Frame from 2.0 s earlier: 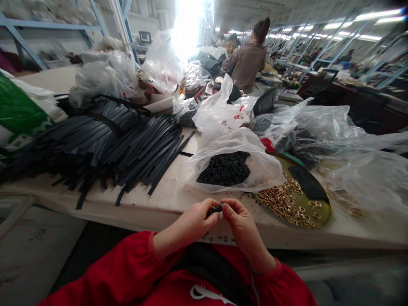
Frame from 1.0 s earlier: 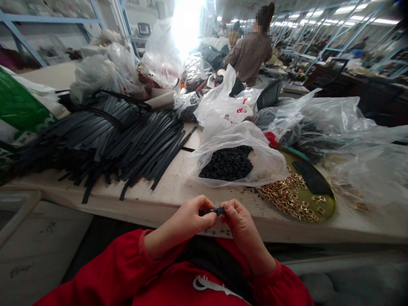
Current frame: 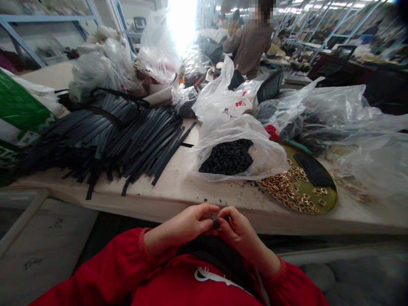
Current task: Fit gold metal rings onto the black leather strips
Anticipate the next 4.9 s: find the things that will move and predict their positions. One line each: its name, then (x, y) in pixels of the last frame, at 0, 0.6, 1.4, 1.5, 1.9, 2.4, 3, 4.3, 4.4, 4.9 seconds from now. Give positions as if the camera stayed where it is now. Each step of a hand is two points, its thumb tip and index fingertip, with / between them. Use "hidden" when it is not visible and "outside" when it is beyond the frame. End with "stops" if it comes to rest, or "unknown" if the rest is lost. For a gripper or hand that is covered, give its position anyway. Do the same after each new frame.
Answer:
black leather strip: (215, 223) (212, 218) (211, 210) (213, 210) (217, 201) (208, 181) (204, 181) stops
black leather strip: hidden hidden hidden hidden hidden (159, 162) (162, 179) (195, 212) (194, 212) (211, 189)
gold metal ring: hidden (229, 215) (231, 210) (231, 211) (234, 207) hidden hidden hidden hidden hidden
small black loop: hidden hidden hidden hidden hidden hidden hidden (225, 166) (225, 167) (220, 187)
left hand: (214, 224)/(222, 215) (217, 223)/(210, 234) (217, 210)/(215, 222) (217, 211)/(214, 222) (220, 204)/(216, 214) (167, 175)/(163, 174) (171, 177)/(160, 180) (211, 194)/(217, 188) (210, 192)/(216, 187) (213, 193)/(215, 199)
right hand: (219, 221)/(219, 222) (220, 215)/(218, 217) (224, 210)/(220, 208) (223, 211)/(219, 208) (225, 203)/(221, 200) (235, 188)/(238, 186) (236, 171)/(235, 169) (227, 168)/(225, 168) (226, 170)/(226, 169) (221, 188)/(223, 191)

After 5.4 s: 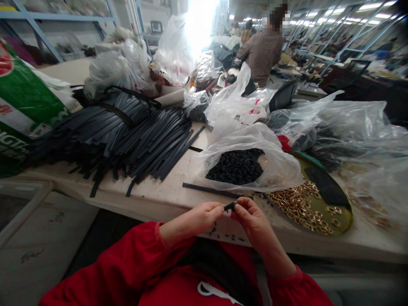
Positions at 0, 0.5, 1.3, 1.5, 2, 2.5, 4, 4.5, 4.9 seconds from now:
black leather strip: (226, 207) (221, 210) (219, 213) (222, 213) (222, 219) (222, 224) (232, 206) (232, 205) (222, 215)
small black loop: (233, 205) (239, 204) (235, 207) (230, 210) (226, 218) (228, 222) hidden hidden hidden
left hand: (223, 210)/(231, 216) (220, 210)/(226, 206) (220, 217)/(226, 218) (220, 216)/(222, 227) (223, 223)/(222, 235) (221, 225)/(221, 236) (235, 208)/(233, 215) (239, 210)/(237, 214) (228, 218)/(226, 220)
right hand: (236, 206)/(236, 203) (242, 204)/(241, 199) (235, 210)/(237, 213) (231, 214)/(233, 219) (229, 220)/(230, 225) (231, 222)/(231, 223) (280, 194)/(277, 195) (250, 213)/(246, 214) (223, 223)/(219, 218)

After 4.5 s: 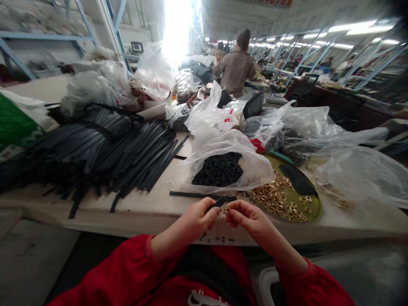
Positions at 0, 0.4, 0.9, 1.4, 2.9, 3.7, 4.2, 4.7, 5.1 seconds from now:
black leather strip: (214, 206) (206, 217) (207, 215) (213, 213) (211, 221) (206, 207) (205, 191) (205, 206) (206, 214)
gold metal ring: (225, 211) (222, 210) (219, 208) (216, 210) (211, 223) (211, 207) hidden hidden hidden
small black loop: hidden hidden hidden hidden hidden (228, 176) (227, 178) (215, 202) (212, 212)
left hand: (220, 209)/(219, 214) (211, 218)/(210, 221) (206, 216)/(205, 227) (213, 217)/(214, 225) (210, 225)/(208, 231) (209, 208)/(212, 211) (208, 191)/(208, 196) (207, 208)/(207, 213) (210, 214)/(209, 221)
right hand: (229, 211)/(227, 213) (207, 224)/(204, 220) (221, 206)/(218, 201) (218, 209)/(216, 203) (217, 222)/(214, 227) (227, 179)/(227, 181) (226, 177)/(227, 179) (218, 204)/(216, 200) (214, 213)/(211, 206)

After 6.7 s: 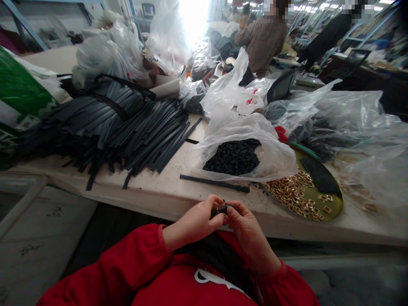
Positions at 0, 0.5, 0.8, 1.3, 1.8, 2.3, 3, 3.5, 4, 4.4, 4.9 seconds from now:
black leather strip: (215, 212) (215, 214) (210, 216) (214, 213) (220, 224) (220, 233) (217, 226) (221, 220) (228, 221) (228, 218) (219, 188)
gold metal ring: (225, 205) (223, 212) (222, 217) (237, 208) (240, 226) (241, 237) (236, 232) (240, 230) (244, 228) hidden hidden
small black loop: (222, 210) (222, 211) (223, 212) (223, 214) (222, 226) (222, 235) (220, 226) (223, 220) hidden hidden hidden
left hand: (221, 215)/(223, 209) (219, 214)/(215, 208) (219, 217)/(215, 211) (220, 218)/(220, 214) (222, 225)/(223, 222) (219, 233)/(225, 227) (220, 231)/(213, 243) (224, 227)/(219, 237) (230, 224)/(221, 242) (231, 224)/(223, 227) (199, 178)/(195, 179)
right hand: (228, 210)/(227, 206) (236, 210)/(226, 211) (223, 219)/(222, 218) (227, 208)/(231, 206) (226, 223)/(227, 226) (226, 233)/(223, 229) (224, 229)/(219, 223) (226, 223)/(220, 217) (233, 225)/(225, 215) (236, 213)/(229, 209) (232, 194)/(236, 184)

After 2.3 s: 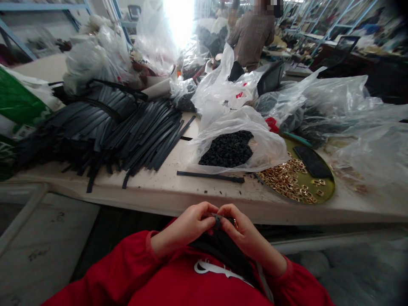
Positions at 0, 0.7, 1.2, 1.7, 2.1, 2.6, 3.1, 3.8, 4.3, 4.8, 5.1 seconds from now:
black leather strip: (215, 220) (212, 214) (215, 207) (221, 207) (222, 205) (214, 180) (210, 179) (204, 174) stops
black leather strip: hidden hidden hidden hidden hidden hidden (168, 144) (204, 205) (194, 198) (194, 200) (209, 180)
gold metal ring: (235, 222) (231, 219) (234, 216) (237, 213) hidden hidden hidden hidden hidden hidden hidden
small black loop: (218, 222) (215, 215) (218, 209) hidden hidden hidden hidden hidden hidden hidden hidden
small black loop: hidden hidden hidden hidden hidden hidden hidden hidden hidden (232, 156) (226, 164)
left hand: (214, 221)/(221, 215) (215, 218)/(209, 231) (219, 215)/(215, 225) (224, 211)/(216, 228) (225, 211)/(219, 215) (194, 173)/(191, 174) (165, 159)/(165, 160) (209, 202)/(215, 202) (209, 182)/(214, 181) (210, 181)/(215, 184) (210, 185)/(216, 182)
right hand: (221, 220)/(219, 217) (219, 217)/(215, 212) (221, 211)/(215, 206) (226, 211)/(220, 204) (230, 201)/(224, 198) (227, 186)/(231, 176) (234, 183)/(236, 175) (221, 187)/(220, 188) (230, 160)/(230, 160) (231, 157)/(232, 157) (228, 166)/(229, 163)

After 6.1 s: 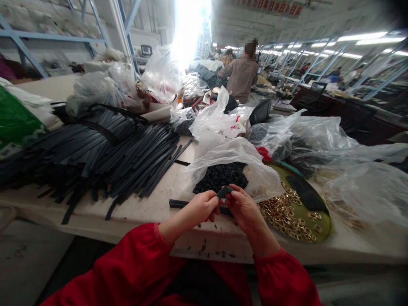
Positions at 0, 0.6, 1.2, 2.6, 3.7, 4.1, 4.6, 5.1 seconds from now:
black leather strip: (220, 196) (214, 210) (212, 220) (222, 235) (205, 223) (209, 229) (212, 234) (217, 240)
gold metal ring: hidden hidden hidden hidden (215, 232) (221, 224) (229, 224) (216, 241)
small black loop: (228, 190) (220, 209) (219, 218) hidden hidden hidden hidden hidden
left hand: (218, 199)/(220, 205) (211, 214)/(214, 216) (212, 223)/(212, 232) (227, 236)/(221, 239) (214, 229)/(214, 232) (208, 229)/(206, 241) (218, 239)/(215, 240) (216, 242)/(212, 246)
right hand: (230, 192)/(231, 186) (223, 203)/(224, 203) (221, 220)/(222, 221) (259, 205)/(259, 209) (217, 231)/(215, 235) (224, 224)/(225, 223) (224, 229)/(226, 227) (222, 241)/(221, 245)

